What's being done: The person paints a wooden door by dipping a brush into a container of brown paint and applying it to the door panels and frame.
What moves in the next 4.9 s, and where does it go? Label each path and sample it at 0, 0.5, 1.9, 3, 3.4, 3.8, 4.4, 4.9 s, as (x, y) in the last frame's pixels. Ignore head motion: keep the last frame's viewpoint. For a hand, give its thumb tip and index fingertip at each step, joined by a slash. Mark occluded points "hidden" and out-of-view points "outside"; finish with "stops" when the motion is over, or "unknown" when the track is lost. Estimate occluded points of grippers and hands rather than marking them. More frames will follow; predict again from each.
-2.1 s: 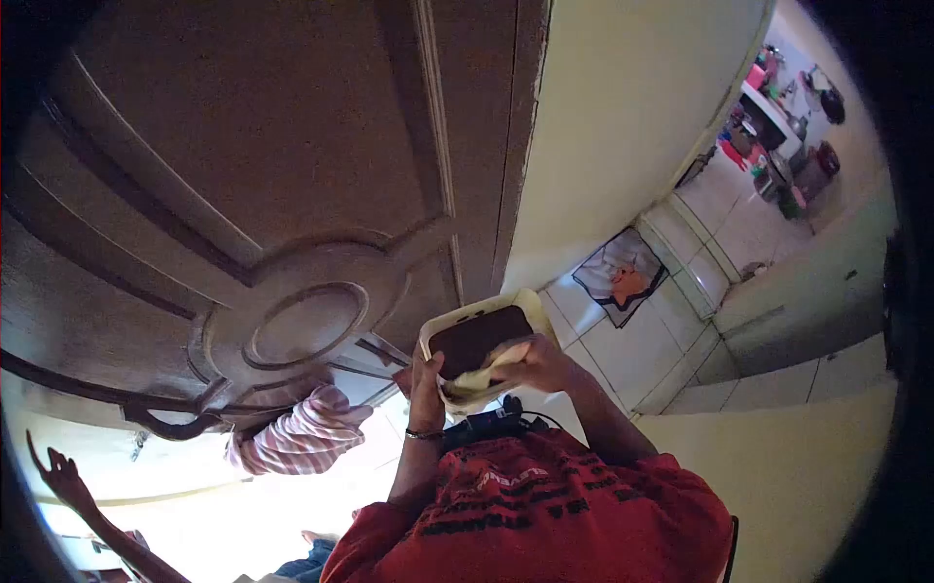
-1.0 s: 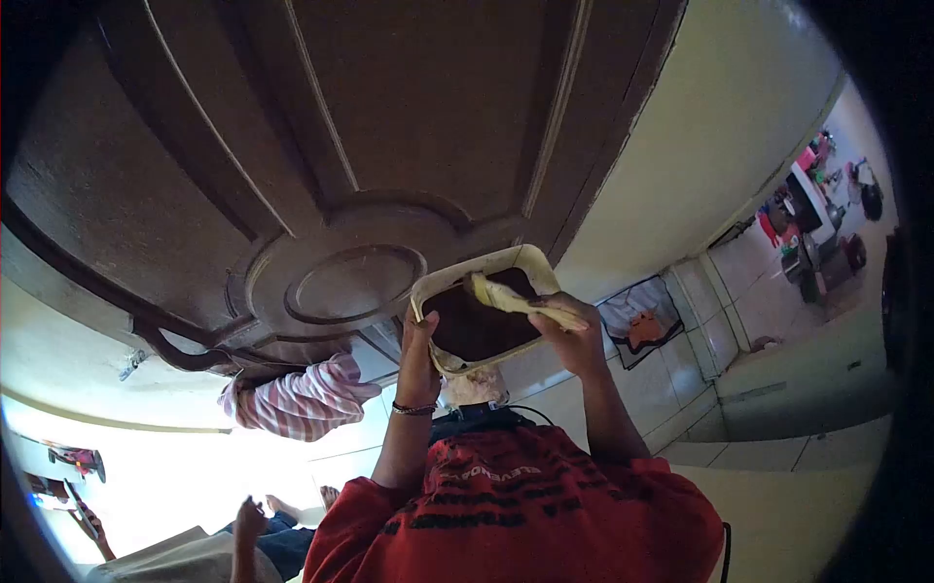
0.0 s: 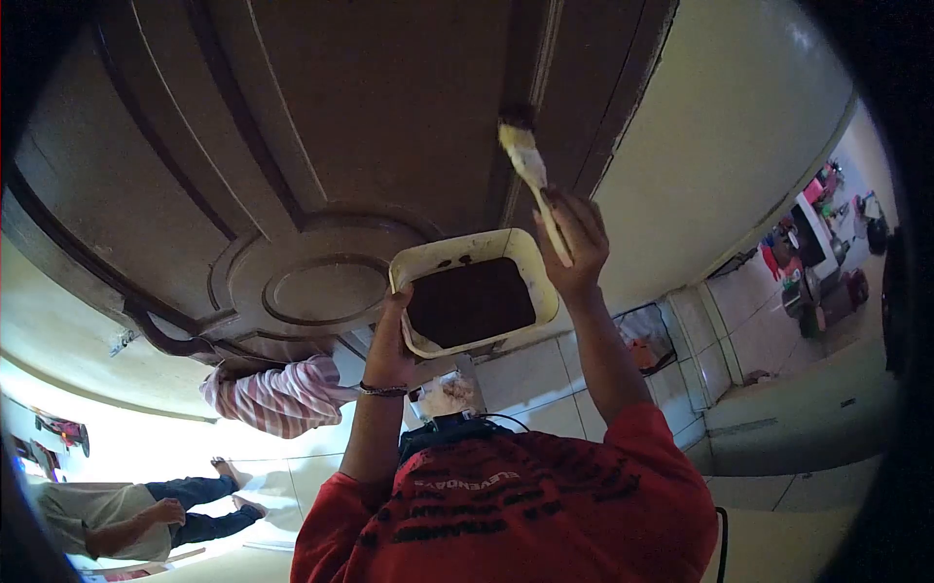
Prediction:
cream plastic paint container: (473, 294) (474, 310) (480, 324) (476, 328) (464, 331) (462, 332) (460, 339) (459, 341)
paintbrush with pale handle: (537, 185) (538, 208) (573, 110) (582, 79) (571, 41) (532, 191) outside (527, 206)
left hand: (398, 288)/(416, 277) (408, 301)/(425, 290) (417, 319)/(436, 308) (419, 326)/(430, 311) (405, 329)/(419, 315) (404, 330)/(419, 313) (397, 335)/(415, 321) (397, 338)/(417, 326)
right hand: (539, 212)/(549, 193) (543, 235)/(549, 212) (572, 126)/(576, 94) (578, 95)/(588, 72) (574, 55)/(585, 29) (536, 209)/(540, 192) outside (531, 238)/(526, 216)

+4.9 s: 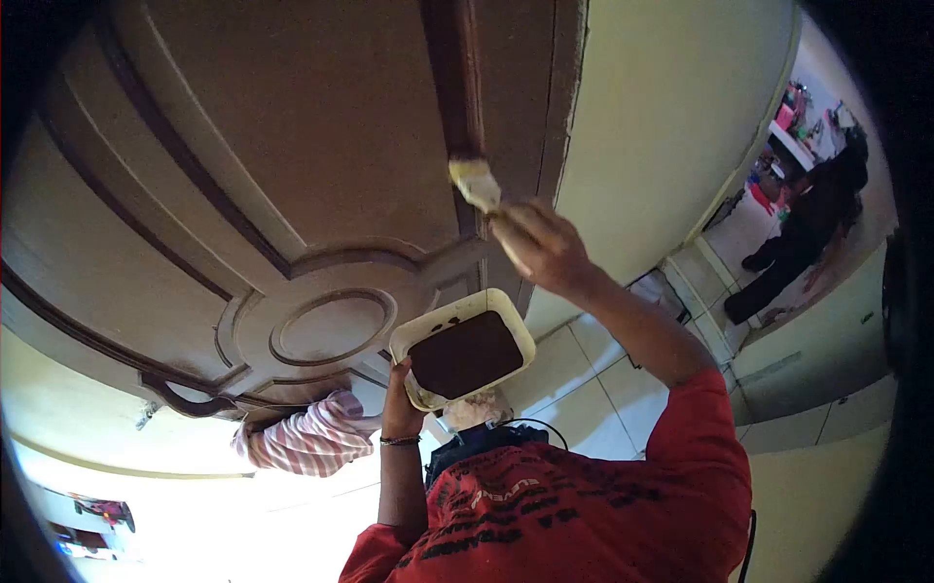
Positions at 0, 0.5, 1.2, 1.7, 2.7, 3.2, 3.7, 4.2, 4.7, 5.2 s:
cream plastic paint container: (463, 350) (469, 353) (461, 351) (460, 352) (460, 339) (459, 346) (446, 352) (442, 356) (449, 354) (465, 351)
paintbrush with pale handle: (492, 208) (496, 262) outside outside outside hidden (460, 76) outside (480, 100) (504, 58)
left hand: (402, 360)/(420, 344) (410, 364)/(424, 348) (403, 365)/(418, 348) (404, 363)/(417, 344) (400, 349)/(416, 329) (405, 355)/(416, 336) (395, 355)/(404, 332) (390, 363)/(399, 341) (396, 359)/(404, 335) (411, 358)/(418, 338)
right hand: (503, 237)/(493, 218) (505, 282)/(494, 267) outside outside outside unknown

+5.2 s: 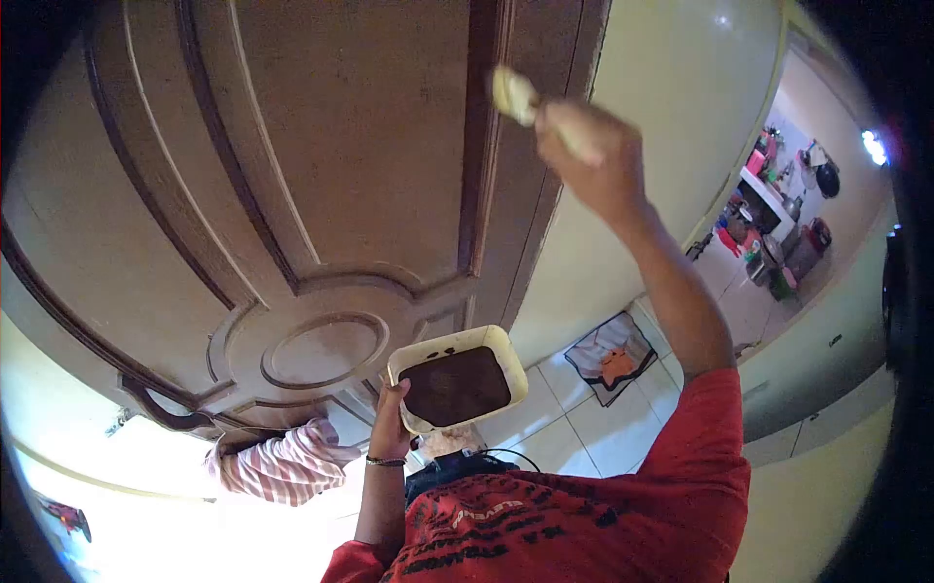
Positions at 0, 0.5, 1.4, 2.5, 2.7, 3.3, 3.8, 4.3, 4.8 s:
cream plastic paint container: (457, 379) (451, 383) (433, 389) (440, 383) (441, 385) (440, 381) (448, 383) (450, 388) (457, 403)
paintbrush with pale handle: (540, 112) (499, 256) (487, 296) (496, 277) (520, 186) outside (518, 143) (488, 288) (487, 309)
left hand: (405, 384)/(410, 365) (394, 384)/(404, 368) (381, 392)/(387, 374) (384, 387)/(397, 371) (382, 386)/(400, 369) (386, 388)/(402, 372) (397, 389)/(406, 372) (397, 396)/(402, 381) (403, 417)/(414, 403)
right hand: (540, 127)/(544, 114) (499, 276)/(506, 271) (487, 309)/(489, 306) (493, 297)/(500, 289) (518, 202)/(526, 195) outside (524, 167)/(526, 141) (495, 305)/(493, 290) (496, 326)/(491, 309)

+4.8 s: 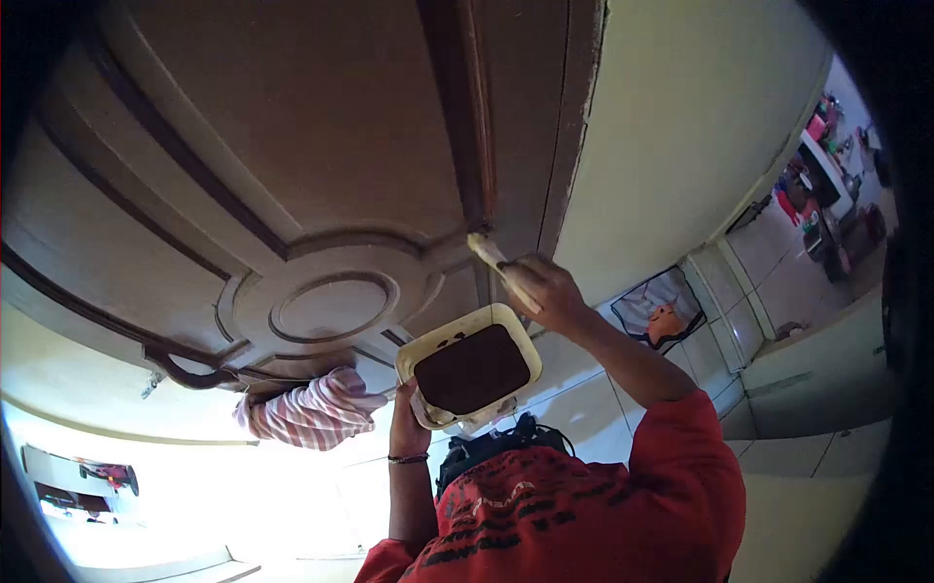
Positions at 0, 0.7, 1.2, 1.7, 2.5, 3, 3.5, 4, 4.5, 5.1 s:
cream plastic paint container: (468, 366) (442, 372) (452, 358) (457, 338) (463, 332) (464, 331) (456, 330) (446, 342) stops
paintbrush with pale handle: (501, 267) (505, 248) (493, 224) (498, 239) (496, 67) hidden outside (518, 192) (518, 230) outside
left hand: (408, 379)/(424, 362) (384, 387)/(396, 364) (395, 374)/(405, 352) (401, 357)/(410, 337) (406, 350)/(423, 330) (404, 348)/(424, 330) (398, 355)/(411, 335) (388, 368)/(400, 350) (382, 371)/(396, 352) (386, 376)/(399, 352)
right hand: (510, 286)/(505, 267) (505, 254)/(512, 247) (490, 231)/(503, 231) (503, 244)/(506, 236) (494, 82)/(492, 58) unknown

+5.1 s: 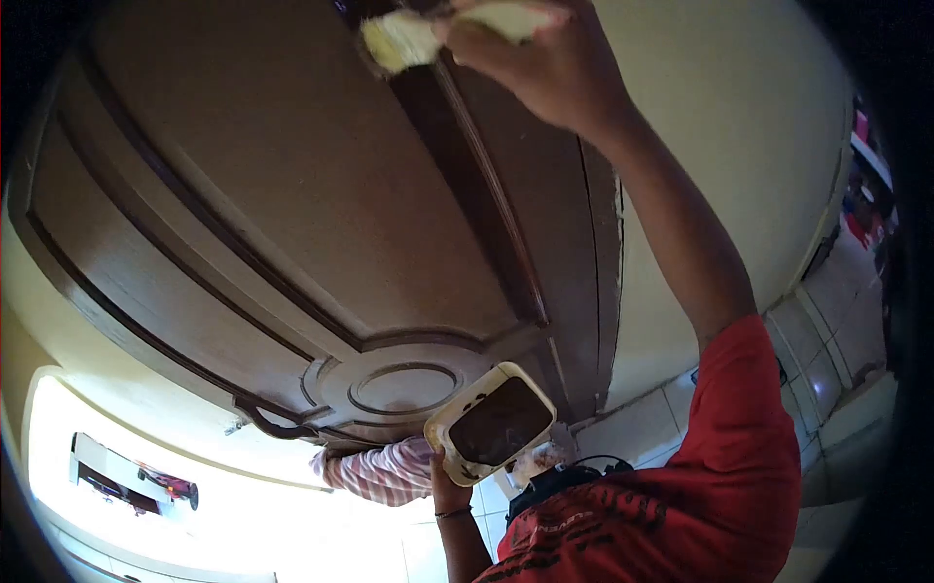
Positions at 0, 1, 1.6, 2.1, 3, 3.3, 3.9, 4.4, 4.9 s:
cream plastic paint container: (492, 423) (525, 406) (526, 407) (527, 409) (519, 416) (518, 420) (514, 429) (522, 434) (519, 425)
paintbrush with pale handle: (452, 29) (415, 112) (533, 341) (444, 122) (483, 215) (534, 322) (547, 406) (543, 410) (545, 401)
left hand: (437, 449)/(454, 430) (472, 420)/(483, 404) (474, 413)/(486, 394) (476, 419)/(488, 400) (467, 428)/(479, 410) (469, 435)/(478, 416) (471, 440)/(472, 420) (484, 442)/(479, 419) (481, 437)/(478, 418)
right hand: (450, 45)/(448, 13) (436, 123)/(402, 102) (547, 354)/(531, 335) (458, 140)/(438, 113) (505, 230)/(480, 213) (546, 338)/(535, 321) (547, 409)/(550, 397) (538, 412)/(544, 404) (548, 405)/(549, 394)

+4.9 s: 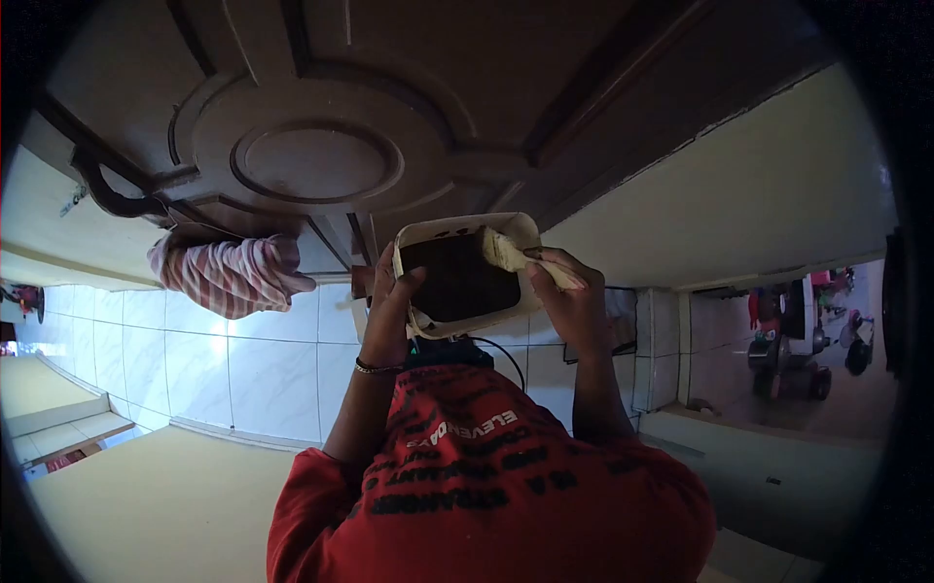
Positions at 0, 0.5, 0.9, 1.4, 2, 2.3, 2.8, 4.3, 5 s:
cream plastic paint container: (466, 273) (469, 273) (441, 250) (410, 241) (403, 255) (393, 267) (375, 283) (396, 277) (391, 272)
paintbrush with pale handle: (525, 259) (485, 273) (511, 239) (468, 156) (466, 157) (457, 176) (446, 180) (448, 165) (501, 200)
left hand: (417, 271)/(405, 241) (416, 272)/(412, 241) (387, 263)/(386, 227) (351, 258)/(355, 223) (344, 273)/(347, 243) (334, 285)/(339, 255) (314, 293)/(322, 263) (323, 283)/(348, 267) (318, 282)/(340, 262)
right hand: (530, 268)/(530, 254) (491, 298)/(491, 278) (511, 261)/(517, 255) (469, 184)/(476, 178) (458, 187)/(465, 186) (456, 205)/(463, 199) (443, 206)/(447, 200) (445, 193)/(454, 188) (498, 223)/(504, 211)

